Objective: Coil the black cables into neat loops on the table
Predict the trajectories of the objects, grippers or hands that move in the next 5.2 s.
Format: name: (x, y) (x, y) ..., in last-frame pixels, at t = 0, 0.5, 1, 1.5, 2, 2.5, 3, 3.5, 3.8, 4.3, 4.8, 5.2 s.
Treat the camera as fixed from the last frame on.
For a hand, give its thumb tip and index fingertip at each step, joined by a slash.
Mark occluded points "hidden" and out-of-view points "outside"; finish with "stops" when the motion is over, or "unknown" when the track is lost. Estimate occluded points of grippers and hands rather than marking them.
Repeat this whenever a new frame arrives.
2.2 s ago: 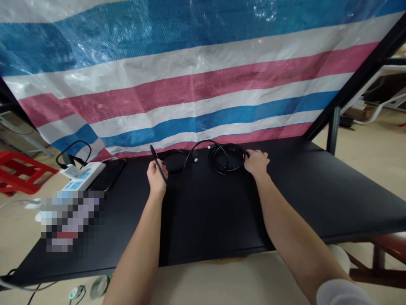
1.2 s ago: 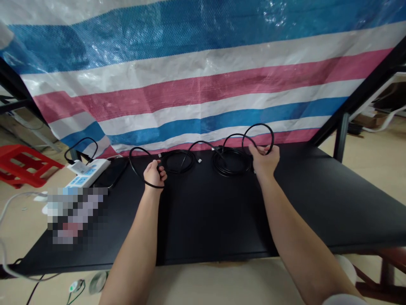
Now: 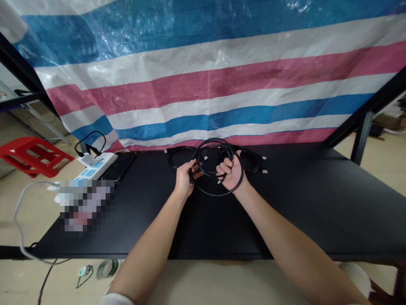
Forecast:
black cable: (216, 163) (202, 162) (216, 156) (193, 155) (179, 153) (176, 157) (180, 158) (184, 158) stops
black cable: (245, 161) (245, 161) (245, 161) (245, 161) (245, 161) (245, 161) (245, 161) (238, 160) (239, 159) (241, 155) (236, 157) (236, 156)
left hand: (194, 159)/(190, 168) (178, 164)/(182, 170) (198, 159)/(203, 163) (181, 157)/(177, 156) (170, 158)/(171, 151) (190, 170)/(193, 165) (187, 168)/(193, 168) (189, 170)/(191, 171) (188, 172)/(192, 167) (193, 173)/(192, 164) (213, 173)/(214, 164) (196, 158)/(189, 174)
right hand: (240, 142)/(231, 166) (213, 156)/(219, 169) (239, 145)/(234, 166) (205, 155)/(210, 163) (193, 156)/(195, 157) (191, 154)/(191, 155) (224, 155)/(222, 155) (248, 159)/(253, 156) (251, 160)/(253, 159) (257, 148)/(258, 150) (249, 157)/(248, 155) (267, 150)/(264, 148)

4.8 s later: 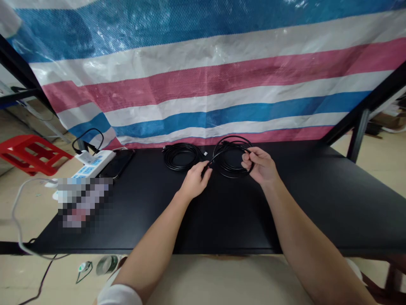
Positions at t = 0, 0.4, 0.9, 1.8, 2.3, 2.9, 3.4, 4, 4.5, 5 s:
black cable: (232, 154) (233, 153) (215, 148) (215, 154) (213, 148) (217, 148) (223, 142) (230, 147) (229, 145) (222, 154)
left hand: (210, 170)/(211, 161) (193, 155)/(186, 171) (161, 146)/(167, 166) (159, 148)/(166, 165) (137, 153)/(146, 160) (141, 155)/(145, 162) (162, 148)/(168, 159) (175, 149)/(176, 159) (190, 154)/(188, 167) (200, 158)/(199, 175)
right hand: (245, 153)/(245, 152) (264, 147)/(261, 145) (259, 155)/(250, 153) (254, 163)/(251, 160) (273, 145)/(277, 149) (258, 149)/(282, 147) (269, 139)/(270, 150) (286, 137)/(271, 152) (229, 159)/(243, 159) (238, 150)/(243, 165)

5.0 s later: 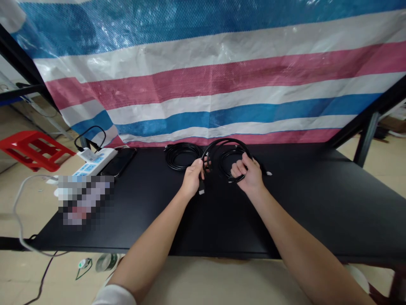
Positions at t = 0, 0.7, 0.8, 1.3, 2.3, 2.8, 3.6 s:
black cable: (226, 155) (207, 162) (204, 161) (179, 153) (182, 157) stops
black cable: (242, 164) (242, 164) (242, 164) (242, 164) (239, 164) (239, 165) (233, 168)
left hand: (203, 158)/(201, 176) (190, 151)/(185, 154) (188, 151)/(183, 153) (177, 157)/(167, 148) (192, 167)/(196, 162) (193, 168)/(196, 165) (215, 171)/(215, 159)
right hand: (242, 152)/(247, 167) (218, 163)/(220, 170) (216, 161)/(216, 169) (192, 151)/(195, 155) (243, 156)/(246, 152) (253, 164)/(254, 161) (236, 162)/(233, 161)

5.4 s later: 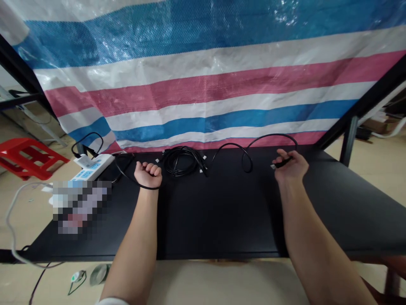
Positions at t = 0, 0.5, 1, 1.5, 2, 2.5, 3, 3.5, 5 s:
black cable: (219, 151) (214, 144) (222, 148) (219, 153) (217, 158) (209, 161) (194, 161) (180, 158) (226, 157)
left hand: (137, 163)/(142, 168) (153, 154)/(157, 164) (171, 153)/(173, 166) (181, 154)/(179, 173) (197, 160)/(197, 168) (190, 156)/(192, 161) (179, 162)/(179, 153) (168, 164)/(162, 157) (137, 167)/(120, 170)
right hand: (289, 147)/(288, 155) (262, 143)/(261, 155) (247, 153)/(260, 156) (226, 158)/(237, 162) (236, 148)/(236, 166) (217, 158)/(221, 164) (206, 162)/(208, 168) (189, 151)/(192, 146) (228, 172)/(229, 167)

